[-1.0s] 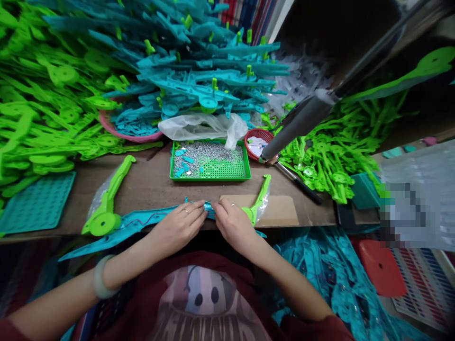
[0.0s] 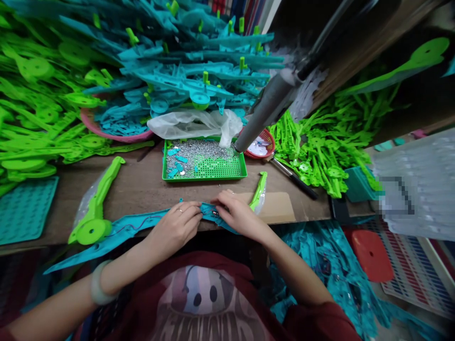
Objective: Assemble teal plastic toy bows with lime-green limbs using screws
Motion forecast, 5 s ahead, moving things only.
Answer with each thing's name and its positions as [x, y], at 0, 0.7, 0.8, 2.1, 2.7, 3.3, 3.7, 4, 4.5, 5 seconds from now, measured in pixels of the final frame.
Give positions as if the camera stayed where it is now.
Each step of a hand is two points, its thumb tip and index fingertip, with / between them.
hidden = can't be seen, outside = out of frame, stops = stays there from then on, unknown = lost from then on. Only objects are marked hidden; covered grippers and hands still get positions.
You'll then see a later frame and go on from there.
right hand: [218, 206]/[211, 207] [214, 203]/[212, 208] [208, 210]/[208, 210] [211, 207]/[210, 213] [218, 209]/[214, 210] [218, 208]/[218, 212] [219, 206]/[216, 209] [220, 204]/[216, 207] [219, 207]/[216, 214] [219, 215]/[219, 215]

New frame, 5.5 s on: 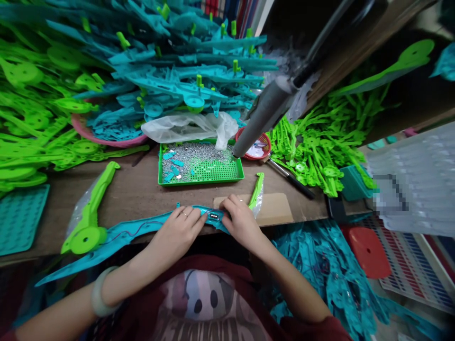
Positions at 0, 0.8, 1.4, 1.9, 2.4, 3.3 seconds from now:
right hand: [225, 212]/[218, 212] [220, 213]/[215, 209] [218, 212]/[215, 215] [212, 209]/[213, 211] [221, 214]/[219, 218] [223, 214]/[221, 212]

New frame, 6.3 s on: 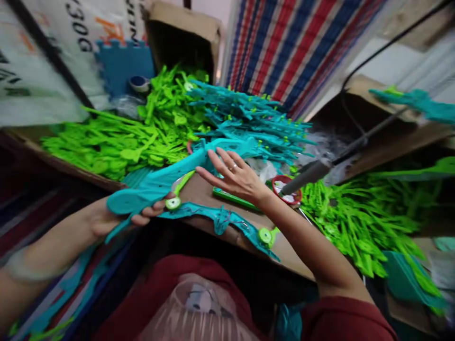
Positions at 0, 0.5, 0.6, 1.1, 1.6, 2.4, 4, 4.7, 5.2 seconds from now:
teal bow cover shell: [203, 159] [182, 152] [203, 174] [218, 215] [219, 218] [214, 215] [236, 223] [237, 225] [231, 223]
gray electric screwdriver: [307, 176] [307, 176] [307, 176] [307, 176] [307, 176] [307, 176] [280, 166] [273, 170] [271, 171]
left hand: [160, 194]/[168, 190] [104, 173]/[127, 184] [104, 166]/[133, 181] [124, 206]/[135, 202] [134, 224]/[131, 210] [153, 210]/[160, 205] [231, 234]/[240, 228] [231, 235]/[240, 231] [230, 236]/[237, 237]
right hand: [222, 174]/[197, 168] [185, 161]/[159, 146] [197, 190]/[181, 159] [225, 229]/[215, 203] [224, 231]/[216, 205] [228, 233]/[222, 203] [268, 176]/[266, 168] [258, 175]/[263, 170] unknown

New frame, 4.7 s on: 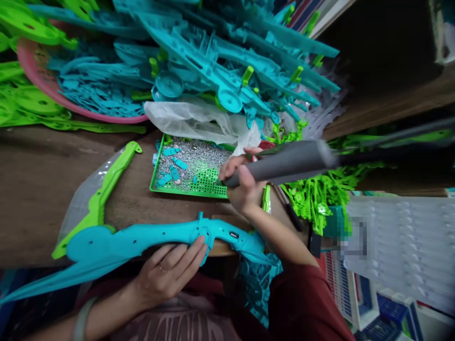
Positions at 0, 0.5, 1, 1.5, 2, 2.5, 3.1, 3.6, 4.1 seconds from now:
teal bow cover shell: [202, 235] [192, 233] [202, 231] [201, 231] [202, 233] [202, 231] [201, 238] [201, 238] [198, 248]
gray electric screwdriver: [281, 164] [265, 166] [252, 168] [244, 163] [309, 298] [329, 227] [282, 168] [291, 167] [275, 151]
small teal battery cover: hidden hidden hidden hidden hidden hidden hidden [210, 194] [238, 235]
left hand: [193, 261]/[207, 248] [191, 269]/[202, 258] [193, 265]/[207, 250] [194, 262]/[206, 247] [191, 260]/[206, 247] [192, 262]/[208, 249] [181, 158]/[181, 164] [208, 197]/[208, 191] [236, 230]/[236, 237]

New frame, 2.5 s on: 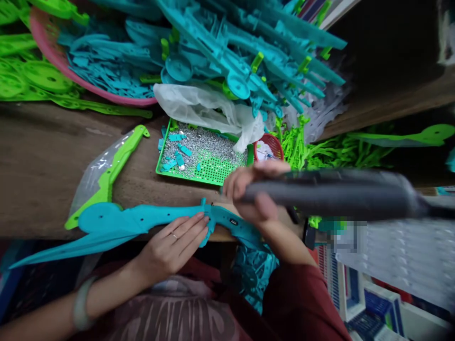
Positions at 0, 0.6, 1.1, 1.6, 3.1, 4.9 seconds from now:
teal bow cover shell: [205, 218] [203, 224] [203, 224] [200, 233] [203, 214] [202, 225]
gray electric screwdriver: [327, 194] [272, 147] [255, 137] [250, 122] [241, 117] hidden
small teal battery cover: hidden hidden [213, 181] [239, 223] [240, 226] hidden
left hand: [195, 245]/[211, 234] [185, 147]/[185, 153] [213, 183]/[212, 178] [237, 218]/[237, 224] [237, 240]/[243, 234] [239, 261]/[246, 236]
right hand: [241, 200]/[219, 190] [237, 149]/[241, 139] [225, 147]/[227, 140] [240, 151]/[233, 135] [221, 143]/[234, 133] unknown

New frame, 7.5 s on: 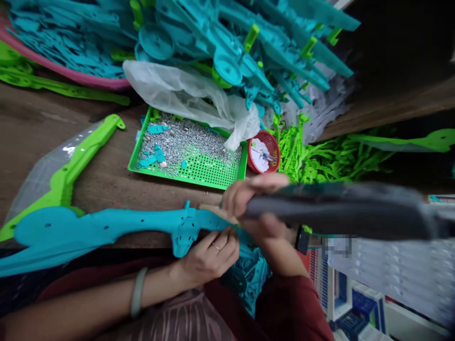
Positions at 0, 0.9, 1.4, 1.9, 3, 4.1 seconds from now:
gray electric screwdriver: hidden [340, 159] [330, 271] hidden [353, 266] [337, 240]
left hand: [232, 250]/[238, 240] [236, 259]/[246, 246] [232, 261]/[233, 261] [237, 261]/[237, 256] [236, 261]/[237, 257] [235, 265]/[240, 264]

